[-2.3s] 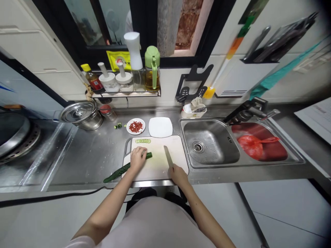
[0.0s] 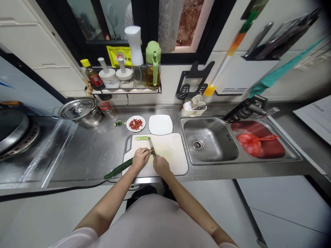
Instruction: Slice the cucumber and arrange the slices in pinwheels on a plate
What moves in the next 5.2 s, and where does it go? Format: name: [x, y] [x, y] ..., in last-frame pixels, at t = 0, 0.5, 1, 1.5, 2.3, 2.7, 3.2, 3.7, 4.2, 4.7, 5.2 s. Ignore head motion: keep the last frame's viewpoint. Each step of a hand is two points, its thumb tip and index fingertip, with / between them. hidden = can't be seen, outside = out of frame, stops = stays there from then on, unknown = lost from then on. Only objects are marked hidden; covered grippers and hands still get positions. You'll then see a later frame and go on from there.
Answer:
kitchen knife: [153, 149] [154, 154] [153, 153] [153, 155] [154, 156] [153, 154] [152, 155] [152, 153] [152, 152] [157, 155] [158, 155]
left hand: [150, 153]/[151, 153] [150, 153]/[151, 153] [150, 153]/[151, 153] [150, 153]/[152, 153] [150, 153]/[152, 152] [150, 153]/[152, 153] [150, 153]/[152, 152] [150, 153]/[152, 152] [150, 153]/[151, 152] [150, 153]/[151, 151] [153, 153]/[157, 147]
right hand: [156, 159]/[156, 159] [158, 165]/[157, 165] [157, 163]/[156, 164] [158, 166]/[157, 166] [158, 166]/[157, 167] [156, 164]/[156, 164] [157, 165]/[156, 166] [157, 164]/[156, 164] [156, 162]/[155, 162] [163, 165]/[162, 166] [165, 164]/[164, 163]

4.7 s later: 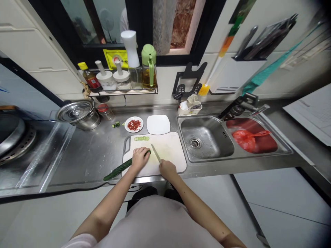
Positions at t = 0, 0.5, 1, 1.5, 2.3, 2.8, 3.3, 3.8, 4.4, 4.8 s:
long green cucumber: [126, 165] [125, 166] [123, 162] [123, 162] [123, 162] [123, 162] [123, 162] [127, 160] [121, 158] [112, 147]
round cucumber slice: hidden hidden [153, 152] [151, 146] [147, 138] stops
left hand: [149, 152]/[150, 150] [152, 152]/[156, 147] [153, 154]/[155, 151] [154, 151]/[154, 152] [146, 138]/[146, 137] [147, 138]/[148, 136] [148, 138]/[149, 138] [142, 149]/[140, 145] [131, 159]/[133, 153] [119, 148]/[115, 145]

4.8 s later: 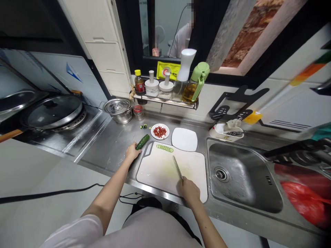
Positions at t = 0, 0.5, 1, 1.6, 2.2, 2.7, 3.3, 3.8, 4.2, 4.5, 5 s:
kitchen knife: [178, 168] [178, 168] [178, 168] [185, 170] [186, 171] [183, 170] [172, 171] stops
round cucumber slice: [171, 150] [171, 150] [171, 150] [171, 150] [172, 152] [166, 160] stops
left hand: [140, 150]/[138, 146] [142, 150]/[139, 146] [134, 143]/[133, 143] [169, 152]/[170, 149] [171, 151]/[172, 151] [164, 160]/[165, 159] [162, 158]/[162, 157] stops
right hand: [183, 180]/[182, 182] [183, 180]/[182, 182] [183, 180]/[181, 182] [188, 182]/[188, 184] [189, 183]/[189, 186] [187, 182]/[187, 185] [178, 181]/[178, 184] stops

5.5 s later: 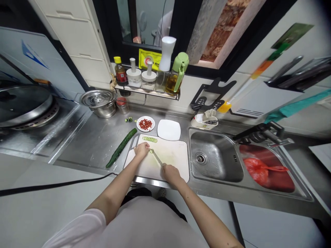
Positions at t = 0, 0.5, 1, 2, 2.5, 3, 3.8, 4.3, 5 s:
kitchen knife: [158, 158] [158, 159] [159, 160] [168, 162] [169, 162] [168, 161] [169, 162] [169, 162] [161, 161]
round cucumber slice: [151, 151] [151, 151] [152, 151] [152, 150] [142, 142] stops
round cucumber slice: hidden hidden hidden hidden [156, 140] [156, 140] [156, 140] [154, 149] [154, 151]
left hand: [149, 149]/[149, 147] [149, 149]/[149, 147] [149, 149]/[149, 147] [151, 150]/[151, 149] [140, 141]/[141, 141] [141, 141]/[141, 139] [155, 141]/[156, 139] [151, 148]/[153, 146] [150, 149]/[152, 147]
right hand: [165, 168]/[164, 169] [165, 169]/[164, 169] [167, 171]/[166, 172] [174, 171]/[174, 174] [173, 171]/[173, 173] [173, 171]/[173, 173] [174, 171]/[173, 174] [174, 171]/[173, 173] [166, 170]/[166, 172]

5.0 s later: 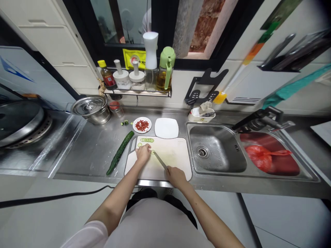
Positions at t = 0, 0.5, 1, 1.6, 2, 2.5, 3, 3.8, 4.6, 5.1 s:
kitchen knife: [161, 161] [160, 161] [159, 160] [159, 160] [160, 161] [159, 160] [160, 161] [166, 167] [168, 162] [168, 162]
round cucumber slice: [153, 152] [153, 153] [153, 152] [152, 152] [153, 152] [153, 153] [153, 153] [153, 152] [147, 150] [136, 145]
left hand: [150, 150]/[151, 148] [150, 150]/[151, 149] [150, 150]/[151, 149] [150, 150]/[151, 148] [150, 150]/[151, 149] [150, 149]/[151, 149] [150, 150]/[151, 149] [152, 151]/[151, 150] [147, 149]/[147, 148] [137, 145]/[138, 144]
right hand: [167, 170]/[168, 171] [167, 169]/[167, 171] [167, 169]/[166, 169] [167, 169]/[166, 169] [169, 171]/[168, 172] [167, 169]/[166, 169] [169, 171]/[168, 171] [174, 177]/[174, 179] [174, 172]/[175, 175] [173, 171]/[174, 174]

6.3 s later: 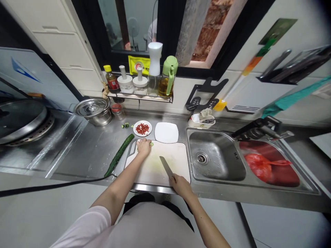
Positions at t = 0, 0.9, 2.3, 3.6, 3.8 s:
kitchen knife: [167, 167] [167, 168] [159, 166] stops
round cucumber slice: [152, 144] [153, 150] [152, 157] stops
left hand: [150, 144]/[151, 142] [150, 150]/[151, 148] [149, 154]/[150, 153] stops
right hand: [172, 177]/[172, 180] [173, 178]/[172, 180] [167, 176]/[166, 177] stops

